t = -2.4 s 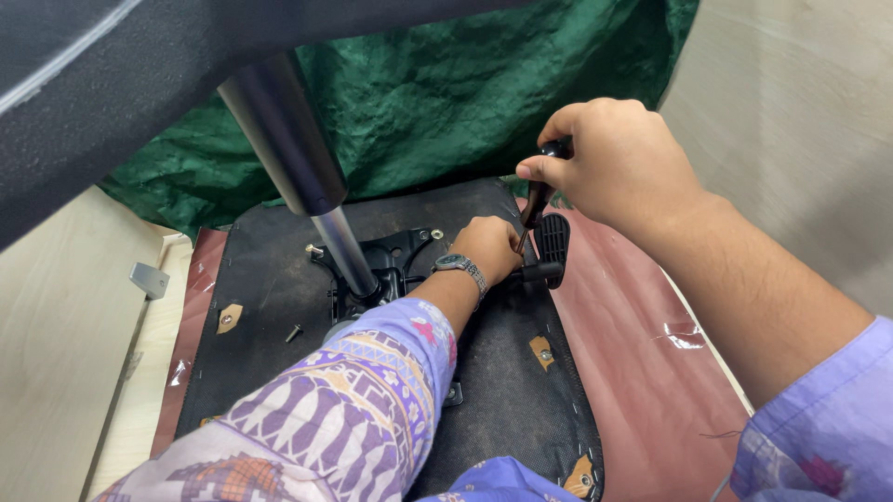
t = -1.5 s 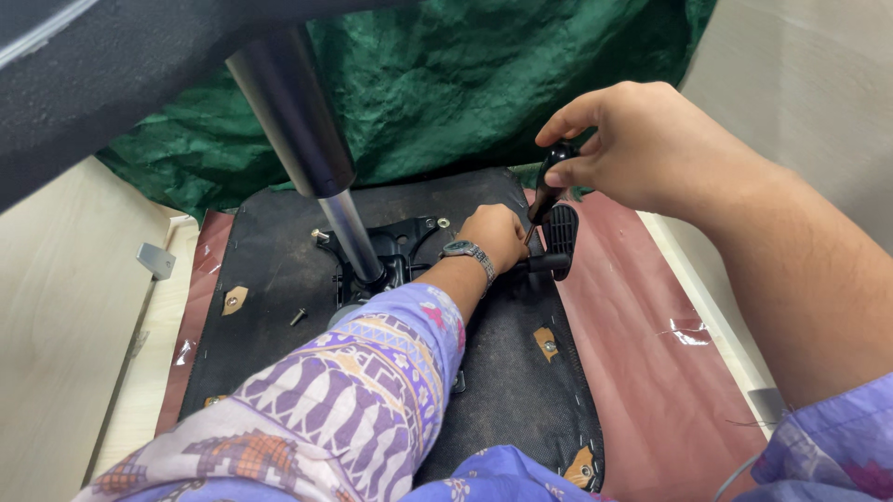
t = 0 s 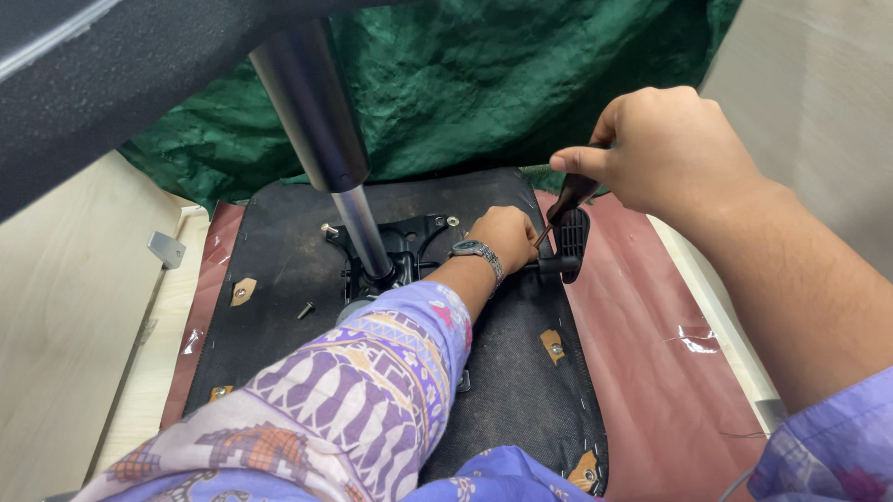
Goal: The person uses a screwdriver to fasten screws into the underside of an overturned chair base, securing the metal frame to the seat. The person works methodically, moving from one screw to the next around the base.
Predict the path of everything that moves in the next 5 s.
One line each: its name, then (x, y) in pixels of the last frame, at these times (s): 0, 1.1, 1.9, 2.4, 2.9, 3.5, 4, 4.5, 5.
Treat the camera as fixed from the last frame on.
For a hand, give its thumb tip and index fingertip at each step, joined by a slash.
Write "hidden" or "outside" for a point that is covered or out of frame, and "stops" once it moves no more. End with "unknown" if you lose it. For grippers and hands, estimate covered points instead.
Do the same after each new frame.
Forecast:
black-handled screwdriver: (567, 199) (568, 194) (555, 196) (563, 181) (555, 181) (556, 188) (559, 185) (553, 182) (551, 187)
right hand: (555, 166)/(609, 159) (572, 166)/(565, 120) (553, 167)/(576, 148) (578, 147)/(579, 118) (568, 149)/(575, 130) (538, 167)/(565, 133) (531, 169)/(594, 146) (568, 149)/(548, 124) (546, 158)/(550, 130)

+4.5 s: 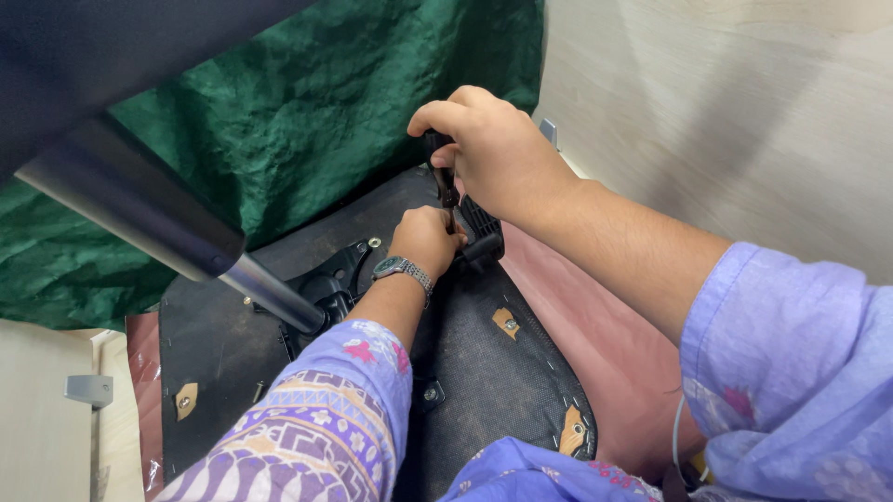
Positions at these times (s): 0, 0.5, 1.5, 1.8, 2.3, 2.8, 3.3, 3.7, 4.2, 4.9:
black-handled screwdriver: (445, 183) (445, 188) (441, 198) (452, 188) (487, 182) (511, 209) (483, 257) (463, 260) (456, 247) (484, 181)
left hand: (462, 240)/(459, 236) (464, 240)/(458, 235) (457, 252)/(457, 242) (460, 250)/(458, 241) (451, 246)/(456, 231) (437, 226)/(431, 230) (459, 229)/(443, 243) (305, 328)/(309, 327) (277, 342)/(273, 344) (423, 261)/(421, 241)
right hand: (447, 145)/(416, 128) (429, 161)/(421, 133) (417, 179)/(416, 147) (426, 165)/(457, 133) (482, 130)/(516, 99) (512, 165)/(540, 136) (463, 210)/(480, 186) (448, 210)/(459, 184) (444, 196)/(459, 171) (485, 156)/(506, 116)

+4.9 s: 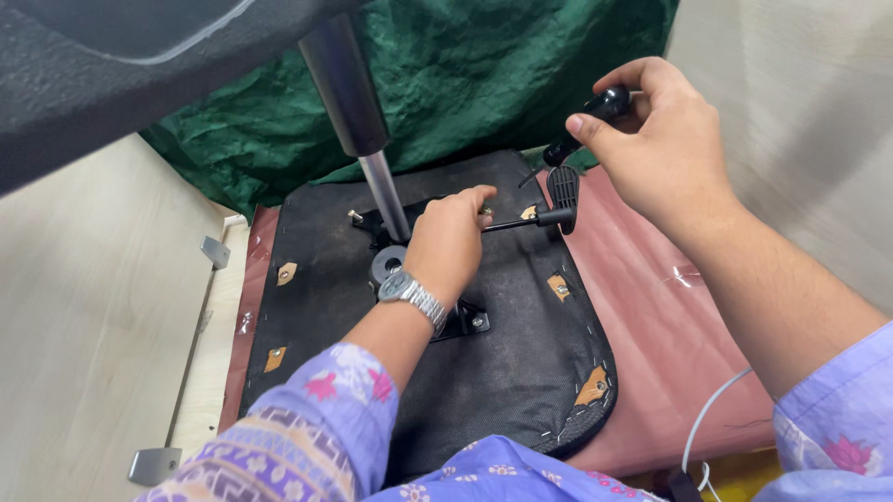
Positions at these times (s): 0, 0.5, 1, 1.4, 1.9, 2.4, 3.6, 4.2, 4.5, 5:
black-handled screwdriver: (567, 144) (558, 153) (549, 151) (521, 143) (488, 131) (468, 134) (454, 130) (458, 131) (497, 117) (506, 135)
left hand: (490, 208)/(492, 192) (459, 181)/(461, 180) (432, 176)/(431, 170) (427, 184)/(428, 177) (430, 187)/(431, 178) (435, 188)/(430, 182) (444, 184)/(438, 185) (460, 175)/(456, 170) (440, 185)/(441, 184) (442, 191)/(443, 191)
right hand: (575, 120)/(605, 89) (567, 128)/(594, 101) (554, 122)/(582, 95) (522, 116)/(548, 94) (488, 108)/(512, 84) (468, 112)/(485, 84) (444, 110)/(455, 78) (447, 100)/(465, 76) (494, 76)/(515, 54) (504, 98)/(521, 79)

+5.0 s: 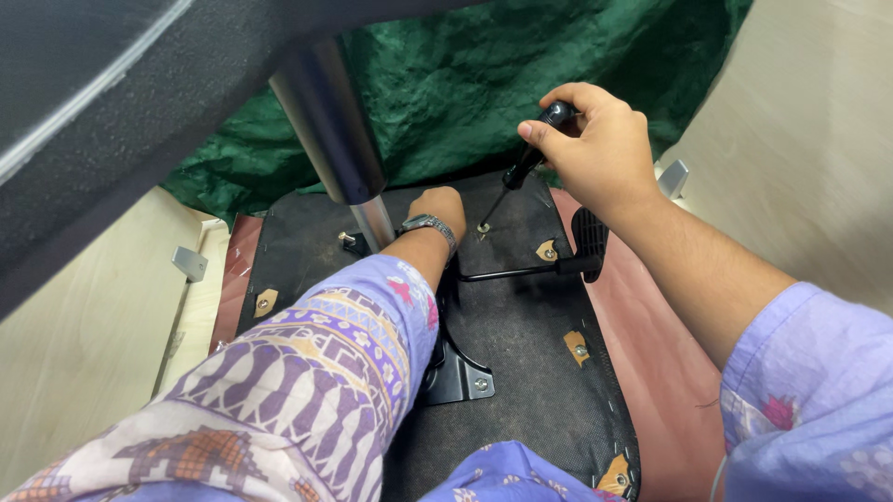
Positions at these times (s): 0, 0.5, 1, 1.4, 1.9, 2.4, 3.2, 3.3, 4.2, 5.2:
black-handled screwdriver: (525, 163) (521, 168) (521, 171) (517, 165) (490, 151) (482, 154) (473, 160) (470, 162) (451, 165) (476, 163)
left hand: (449, 212)/(449, 211) (445, 210)/(443, 207) (435, 207)/(424, 206) (441, 210)/(428, 206) (446, 214)/(442, 221) (450, 221)/(447, 238) (449, 223)/(448, 238) (449, 224)/(446, 237) (452, 200)/(454, 207) (455, 216)/(454, 213)
right hand: (525, 126)/(543, 106) (519, 135)/(536, 115) (520, 139)/(539, 118) (517, 128)/(534, 106) (489, 115)/(506, 90) (478, 120)/(497, 95) (464, 133)/(484, 104) (457, 134)/(479, 101) (455, 143)/(427, 102) (466, 134)/(492, 98)

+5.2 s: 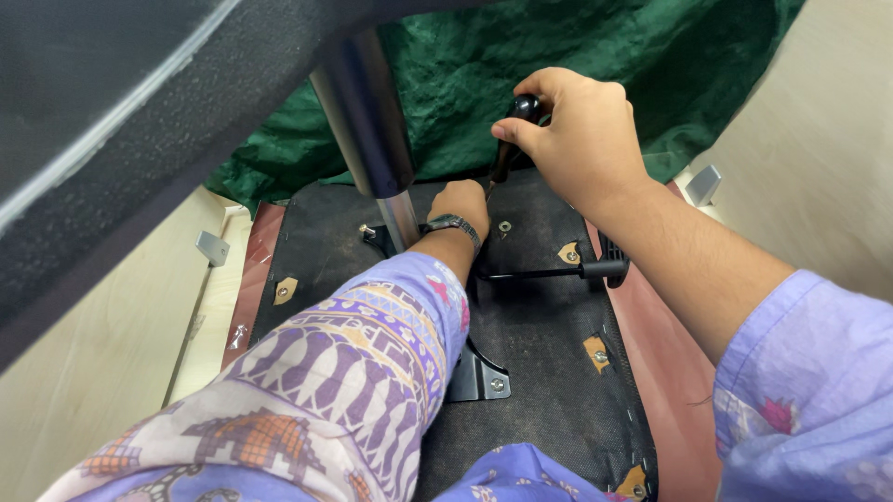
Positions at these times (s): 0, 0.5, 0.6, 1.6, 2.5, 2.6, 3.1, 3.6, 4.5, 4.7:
black-handled screwdriver: (504, 158) (500, 159) (501, 158) (505, 166) (504, 170) (507, 170) (501, 172) (502, 166) (501, 174) (498, 177)
right hand: (496, 128)/(524, 92) (506, 137)/(505, 100) (502, 135)/(508, 97) (502, 142)/(510, 124) (508, 153)/(518, 128) (508, 153)/(520, 129) (485, 169)/(493, 147) (487, 162)/(498, 147) (489, 165)/(516, 142) (483, 171)/(509, 147)

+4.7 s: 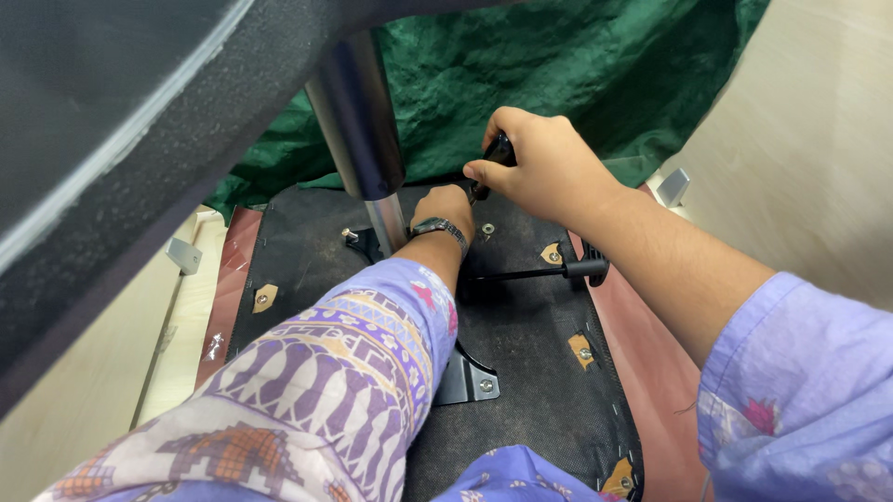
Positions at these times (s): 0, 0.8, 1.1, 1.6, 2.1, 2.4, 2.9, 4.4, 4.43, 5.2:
black-handled screwdriver: (484, 181) (484, 175) (482, 170) (481, 172) (489, 169) stops
left hand: (465, 217)/(457, 210) (471, 206)/(468, 210) (468, 204)/(472, 206) (482, 192)/(475, 206) (473, 209)/(473, 206) (475, 201)/(474, 206) (480, 204)/(481, 204) (471, 204)/(473, 208) (474, 206)/(473, 209) (476, 209)/(475, 207)
right hand: (469, 175)/(495, 151) (470, 168)/(491, 139) (462, 172)/(480, 143) (462, 175)/(476, 147) (467, 169)/(491, 140) (472, 165)/(488, 137) (476, 171)/(483, 138) (491, 152)/(487, 130) (489, 152)/(486, 129) (462, 152)/(499, 118)

